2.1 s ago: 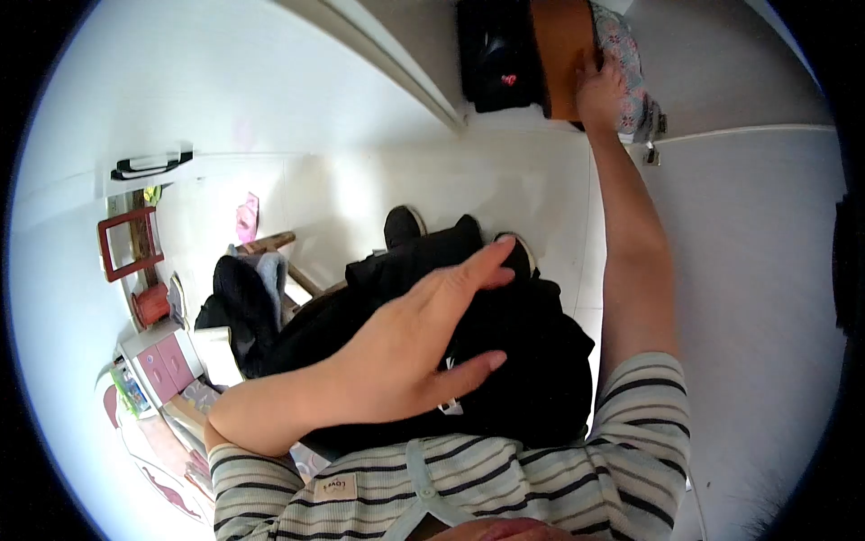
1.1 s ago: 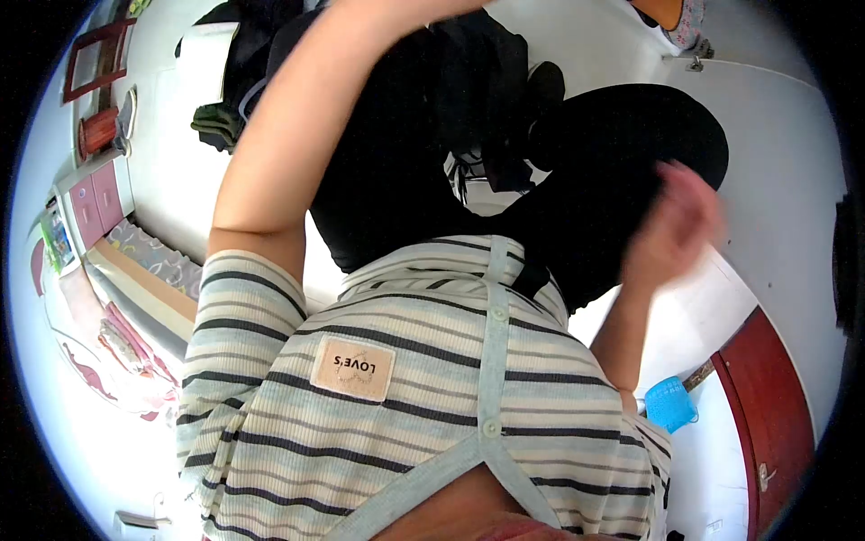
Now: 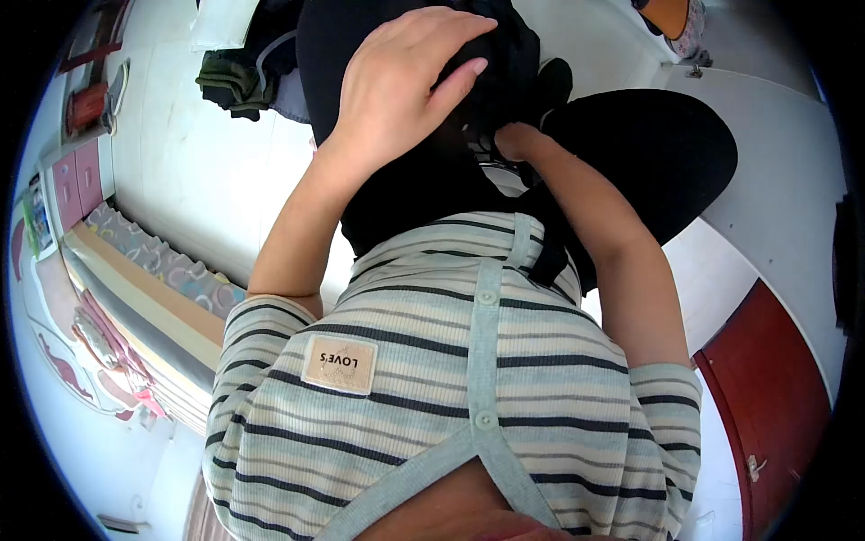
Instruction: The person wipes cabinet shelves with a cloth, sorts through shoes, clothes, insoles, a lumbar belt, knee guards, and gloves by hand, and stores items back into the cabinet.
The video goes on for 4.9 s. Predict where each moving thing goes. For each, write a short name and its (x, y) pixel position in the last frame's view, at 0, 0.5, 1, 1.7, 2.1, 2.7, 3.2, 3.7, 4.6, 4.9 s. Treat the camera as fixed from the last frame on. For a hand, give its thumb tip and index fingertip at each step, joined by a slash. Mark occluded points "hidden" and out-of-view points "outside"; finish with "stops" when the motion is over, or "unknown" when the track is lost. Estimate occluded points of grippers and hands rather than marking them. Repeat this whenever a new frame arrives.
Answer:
navy and purple fabric item with strap: (511, 160) (495, 151) (534, 134) outside (620, 31) (701, 12) stops
black tote bag: (503, 68) (503, 68) (503, 68) (503, 68) (503, 68) (503, 68) (503, 68) (498, 44) (534, 12) outside
left hand: (473, 61)/(489, 25) (497, 68)/(509, 32) (539, 149)/(580, 64) unknown
right hand: (511, 153)/(506, 151) (514, 158)/(516, 155) (588, 138)/(591, 130) (628, 99)/(597, 88) (713, 75)/(695, 45) (736, 23)/(741, 36) (518, 96)/(519, 73) (504, 117)/(510, 109) (554, 88)/(533, 97) (697, 84)/(644, 43)

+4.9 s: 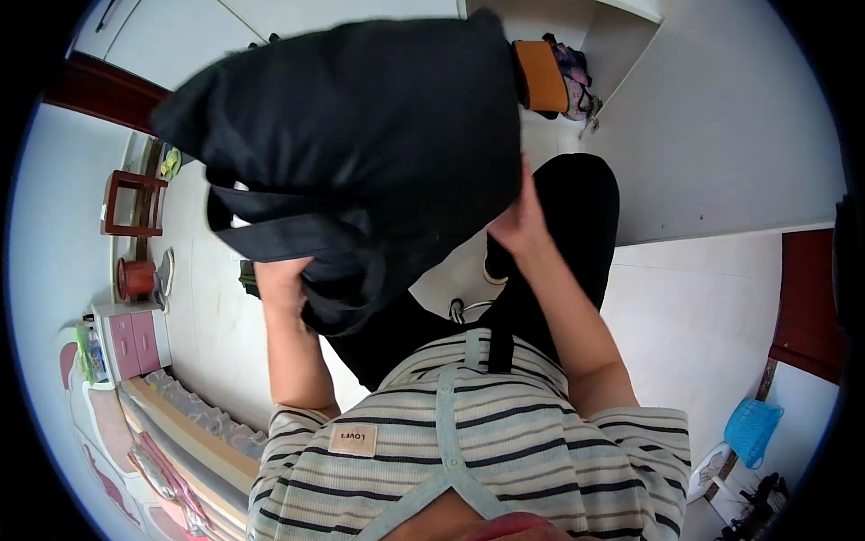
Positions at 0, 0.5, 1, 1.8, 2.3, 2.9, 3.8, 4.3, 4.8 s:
black tote bag: (365, 149) (535, 93) (531, 102) (532, 49) (531, 54) (524, 72) stops
left hand: (317, 232)/(307, 195) (498, 44)/(478, 35) (496, 94)/(494, 90) (503, 97)/(513, 66) (496, 97)/(510, 76) (378, 146)/(383, 127) (342, 341)/(334, 339) (236, 266)/(212, 266) (251, 240)/(218, 236)
right hand: (528, 156)/(488, 157) (641, 120)/(615, 120) (602, 134)/(594, 140) (538, 107)/(549, 91) (525, 117)/(532, 108) (550, 213)/(548, 214) (342, 496)/(283, 487) (281, 346)/(268, 336) (333, 260)/(322, 252)

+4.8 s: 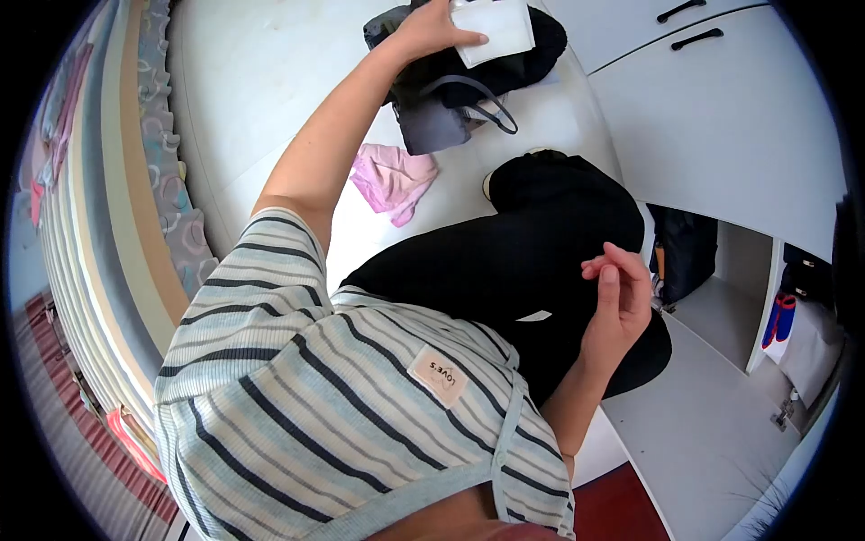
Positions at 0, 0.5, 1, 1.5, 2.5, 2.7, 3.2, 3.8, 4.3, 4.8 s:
folded white and black fabric bundle: (493, 30) (505, 51) (511, 56) (580, 307) (521, 338) (514, 333) (512, 342) stops
black knit hat: (543, 43) (543, 43) (543, 43) (543, 43) (500, 51) (504, 47) (679, 162) (607, 300) (600, 299) (597, 305)
pair of green tactical gloves: (395, 70) (395, 70) (395, 70) (395, 70) (395, 70) (395, 70) (395, 70) (490, 49) (485, 49) (508, 9)
left hand: (483, 38)/outside (484, 54)/(480, 3) (493, 53)/(491, 21) (553, 257)/(587, 217) (479, 37)/outside (477, 26)/outside (651, 188)/(670, 157) (458, 86)/(481, 24) (443, 83)/(487, 40) (459, 17)/outside
right hand: (603, 265)/(605, 245) (600, 267)/(599, 250) (603, 280)/(601, 264) (706, 364)/(710, 316) (531, 357)/(532, 347) (524, 355)/(526, 347) (660, 330)/(715, 280) (634, 326)/(679, 297) (632, 328)/(642, 306) (632, 330)/(638, 311)

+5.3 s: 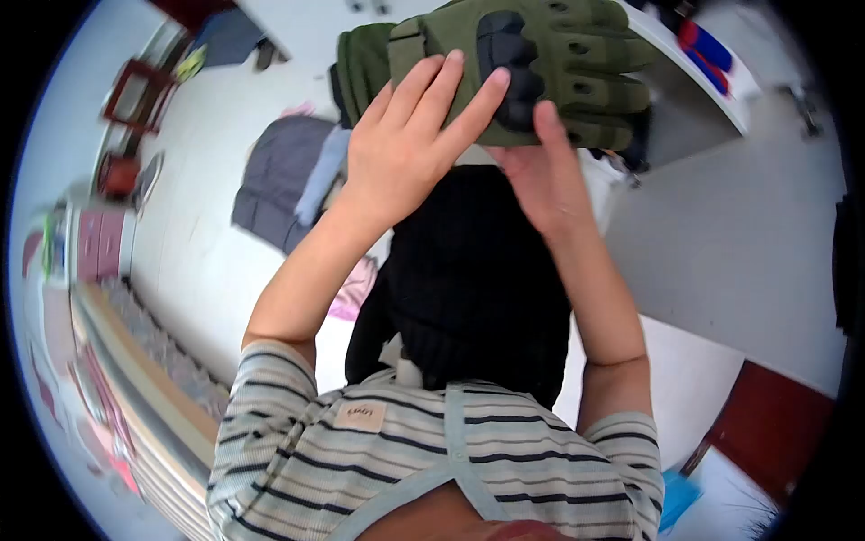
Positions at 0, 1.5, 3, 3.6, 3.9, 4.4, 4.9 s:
pair of green tactical gloves: (500, 70) (632, 124) (490, 256) stops
gray padded hood with fleece lining: (291, 179) (262, 180) (685, 119) (723, 155) (706, 147) (628, 121) (618, 128)
left hand: (440, 116)/(493, 75) (232, 186)/(231, 182) (679, 93)/(667, 54) (610, 69)/(609, 84) (650, 63)/(658, 70) (633, 172)/(651, 169) (618, 178)/(656, 166)
right hand: (543, 108)/(514, 78) (681, 171)/(668, 141) (671, 141)/(658, 129) (719, 164)/(719, 160) (670, 152)/(669, 148) (661, 172)/(631, 146) (615, 159)/(608, 151)

